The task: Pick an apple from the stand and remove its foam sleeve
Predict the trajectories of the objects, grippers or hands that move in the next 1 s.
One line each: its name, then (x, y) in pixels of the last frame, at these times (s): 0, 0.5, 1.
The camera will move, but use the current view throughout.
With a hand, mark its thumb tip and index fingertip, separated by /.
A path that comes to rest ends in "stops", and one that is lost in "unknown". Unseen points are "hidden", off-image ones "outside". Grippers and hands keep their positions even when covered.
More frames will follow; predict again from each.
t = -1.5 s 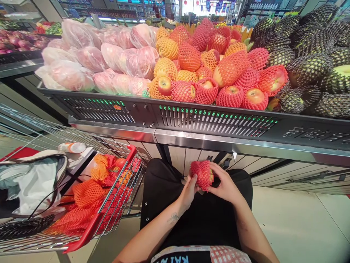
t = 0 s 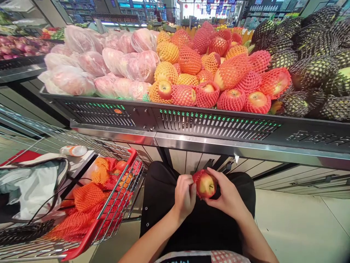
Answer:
left hand: (192, 185)/(196, 185) (203, 191)/(196, 168) (204, 192)/(195, 168)
right hand: (207, 195)/(206, 169) (206, 194)/(206, 170) (211, 176)/(205, 173)

